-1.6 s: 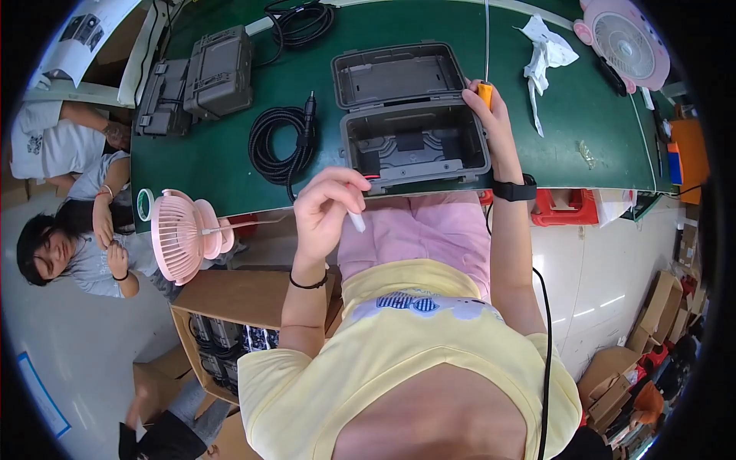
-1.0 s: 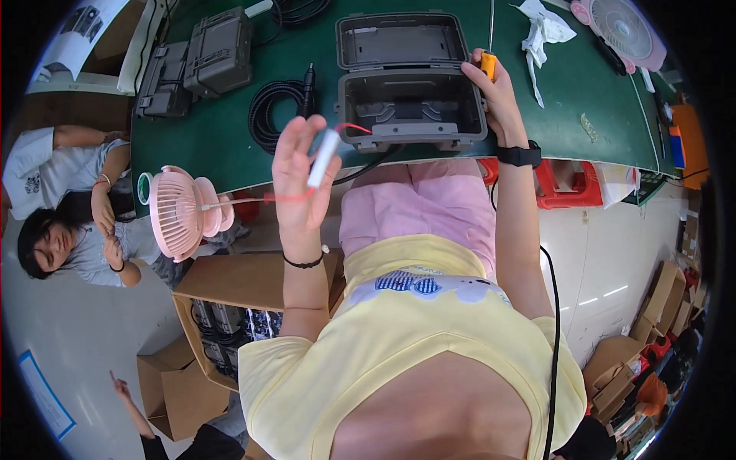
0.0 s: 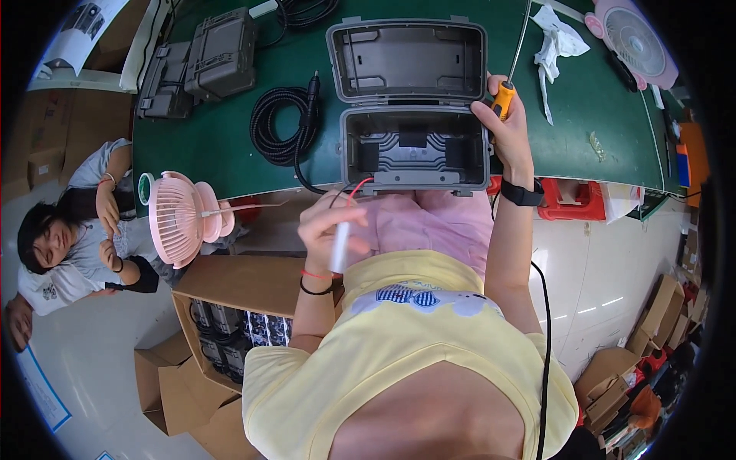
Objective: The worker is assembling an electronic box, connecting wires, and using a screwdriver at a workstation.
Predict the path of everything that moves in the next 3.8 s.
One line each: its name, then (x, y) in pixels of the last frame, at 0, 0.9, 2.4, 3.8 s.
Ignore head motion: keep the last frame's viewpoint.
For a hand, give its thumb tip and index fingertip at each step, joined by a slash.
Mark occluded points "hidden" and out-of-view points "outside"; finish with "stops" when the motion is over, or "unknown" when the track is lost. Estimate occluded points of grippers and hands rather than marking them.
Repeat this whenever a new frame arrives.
gray plastic case with handle: (412, 117) (411, 121) (425, 103) (403, 93)
orange-handled screwdriver: (505, 92) (502, 96) (540, 79) (535, 109)
red wire with white fuse holder: (340, 246) (412, 140) (380, 113) hidden
left hand: (376, 254)/(358, 199) (388, 153)/(406, 128) (387, 152)/(335, 120) (353, 114)/(317, 71)
right hand: (470, 105)/(487, 89) (465, 109)/(485, 95) (549, 71)/(521, 74) (491, 92)/(514, 101)

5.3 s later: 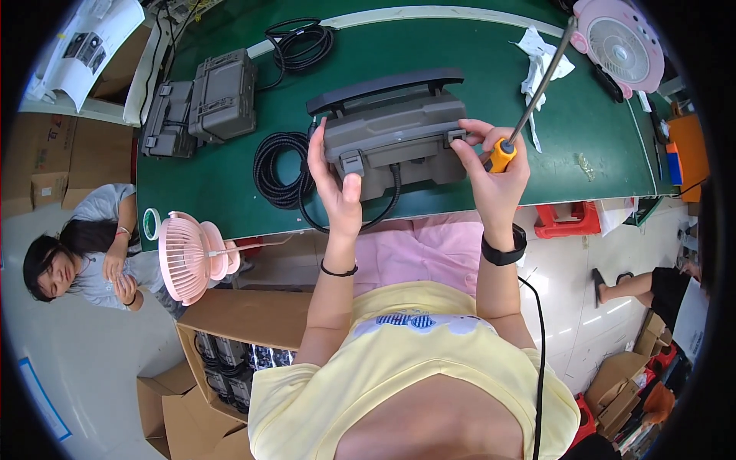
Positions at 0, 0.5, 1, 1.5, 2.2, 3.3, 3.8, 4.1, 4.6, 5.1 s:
gray plastic case with handle: (394, 138) (397, 136) (399, 141) (391, 133) (396, 94) (395, 90) (398, 96) (396, 102) (391, 105) (395, 98)
orange-handled screwdriver: (505, 148) (512, 156) (516, 156) (496, 137) (436, 122) (440, 101) (443, 107) (441, 103) (432, 100) (438, 122)
left hand: (357, 173)/(317, 126) (357, 174)/(316, 126) (355, 177)/(319, 127) (365, 170)/(318, 124) (355, 92)/(362, 78) (381, 96)/(361, 74) (381, 106)/(362, 81) (384, 113)/(362, 90) (388, 116)/(365, 96) (387, 120)/(365, 100)
right hand: (454, 141)/(484, 147) (461, 154)/(490, 154) (455, 169)/(494, 155) (451, 139)/(479, 141) (424, 117)/(442, 112) (429, 98)/(445, 93) (431, 108)/(444, 99) (430, 104)/(442, 94) (419, 99)/(424, 67) (427, 118)/(431, 87)

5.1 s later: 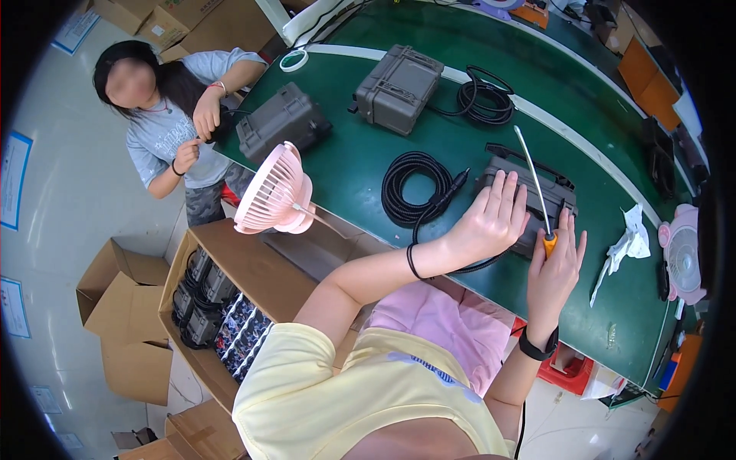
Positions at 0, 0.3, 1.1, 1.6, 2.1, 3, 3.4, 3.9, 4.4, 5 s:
gray plastic case with handle: (535, 201) (534, 202) (530, 173) (526, 174) (525, 175) (530, 180) (532, 181) (534, 179) (533, 179) (527, 177)
orange-handled screwdriver: (550, 240) (570, 242) (552, 283) (538, 286) (534, 272) (529, 277) (528, 280) (527, 281) (524, 276) (519, 274)
left hand: (518, 213)/(516, 187) (526, 216)/(517, 187) (538, 164)/(534, 141) (527, 136)/(520, 135) (520, 130)/(510, 133) (522, 133)/(517, 133) (524, 135)/(519, 136) (525, 137)/(521, 137) (526, 136)/(521, 133) (517, 127)/(512, 132)
right hand: (545, 231)/(563, 213) (558, 231)/(566, 216) (541, 278)/(545, 272) (538, 297)/(548, 278) (534, 284)/(544, 262) (529, 286)/(541, 267) (527, 287)/(538, 270) (527, 289)/(537, 272) (523, 285)/(535, 264) (520, 287)/(535, 263)

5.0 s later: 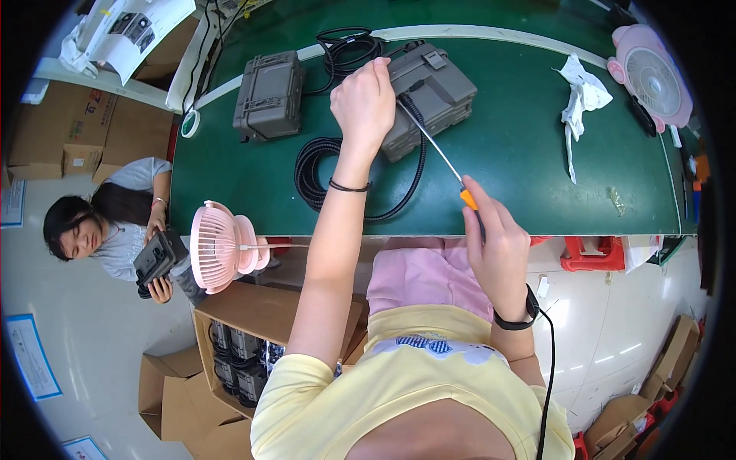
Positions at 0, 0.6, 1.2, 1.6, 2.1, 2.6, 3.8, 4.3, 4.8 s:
orange-handled screwdriver: (467, 197) (455, 197) (458, 196) (457, 197) (461, 199) (547, 155) (526, 148) stops
white cloth: (583, 93) (583, 93) (583, 93) (583, 93) (583, 93) (583, 93) (472, 109) (476, 105) (480, 111)
left hand: (380, 60)/(385, 67) (376, 60)/(383, 65) (376, 61)/(384, 64) (378, 60)/(384, 65) (380, 60)/(387, 64) (375, 60)/(381, 63) (391, 73)/(398, 68) (395, 73)/(400, 70) (403, 79)/(406, 72)
right hand: (471, 209)/(471, 178) (464, 217)/(461, 184) (464, 212)/(463, 182) (461, 211)/(459, 182) (458, 211)/(459, 181) (538, 172)/(541, 151) (445, 138)/(432, 109) (449, 138)/(436, 116) (450, 148)/(437, 127)

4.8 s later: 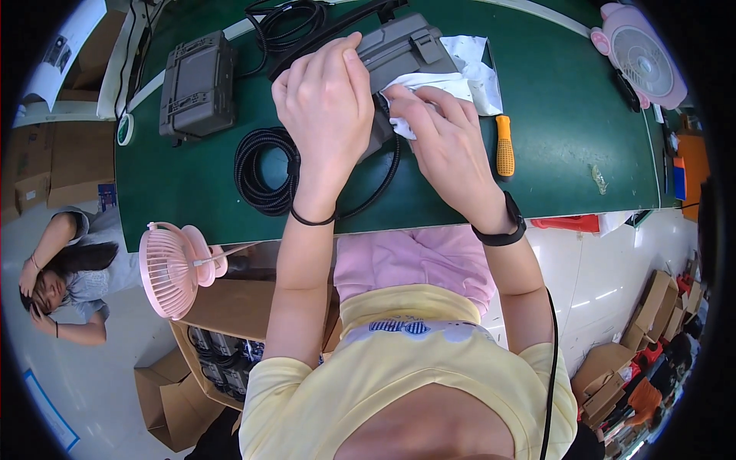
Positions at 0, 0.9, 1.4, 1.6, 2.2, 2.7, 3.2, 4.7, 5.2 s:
gray plastic case with handle: (391, 63) (391, 63) (395, 64) (389, 62) (393, 68) (396, 74) (401, 73) (392, 92) (389, 133)
white cloth: (449, 84) (448, 85) (452, 86) (440, 82) (452, 96) (455, 100) (451, 104) (567, 75) (572, 137)
right hand: (413, 131)/(396, 107) (425, 137)/(409, 94) (437, 121)/(403, 94) (431, 110)/(402, 91) (444, 137)/(418, 112) (447, 148)/(423, 115) (424, 148)/(406, 112) (633, 105)/(647, 89) (530, 121)/(531, 97)

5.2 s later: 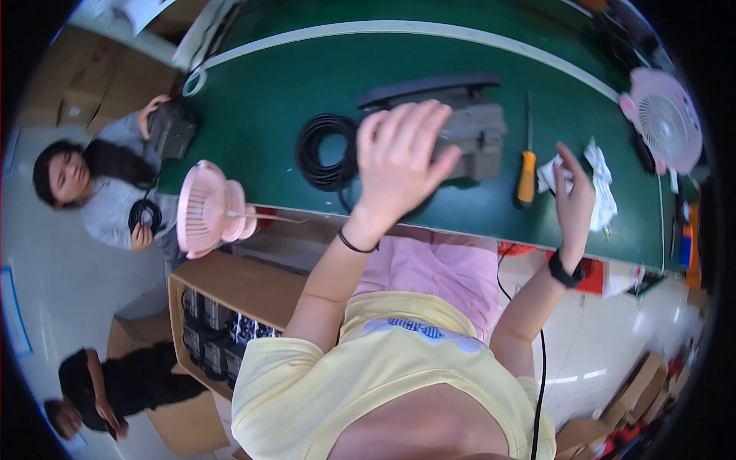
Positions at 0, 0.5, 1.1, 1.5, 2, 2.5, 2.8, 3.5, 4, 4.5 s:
gray plastic case with handle: (451, 132) (400, 145) (264, 63) (263, 71) stops
orange-handled screwdriver: (528, 164) (538, 169) (566, 166) (544, 183) (542, 180) (553, 177) (546, 192) (543, 173) (544, 181) (544, 182)
coiled black cable: (328, 151) (328, 151) (234, 131) stops
gray plastic case with handle: hidden outside outside outside outside (383, 26) (444, 114) (474, 149) (464, 149) (460, 154)
coiled black cable: hidden hidden hidden hidden hidden hidden hidden (469, 172) (470, 157) (352, 126)
red wire with white fuse holder: hidden hidden hidden hidden hidden hidden (372, 89) (409, 219) stops
left hand: (452, 150)/(447, 111) (409, 193)/(412, 147) (286, 89)/(256, 57) (354, 29)/(313, 5) (345, 5)/(296, 5) (385, 71)/(325, 37) (457, 212)/(415, 162) (441, 94)/(445, 67) (456, 183)/(450, 142) (375, 174)/(372, 146)
right hand: (558, 168)/(562, 149) (533, 183)/(539, 164) (564, 182)/(570, 166) (533, 202)/(552, 189) (531, 201)/(551, 189) (539, 189)/(556, 173) (527, 192)/(541, 177) (518, 180)/(534, 157) (516, 188)/(537, 163) (519, 189)/(536, 165)

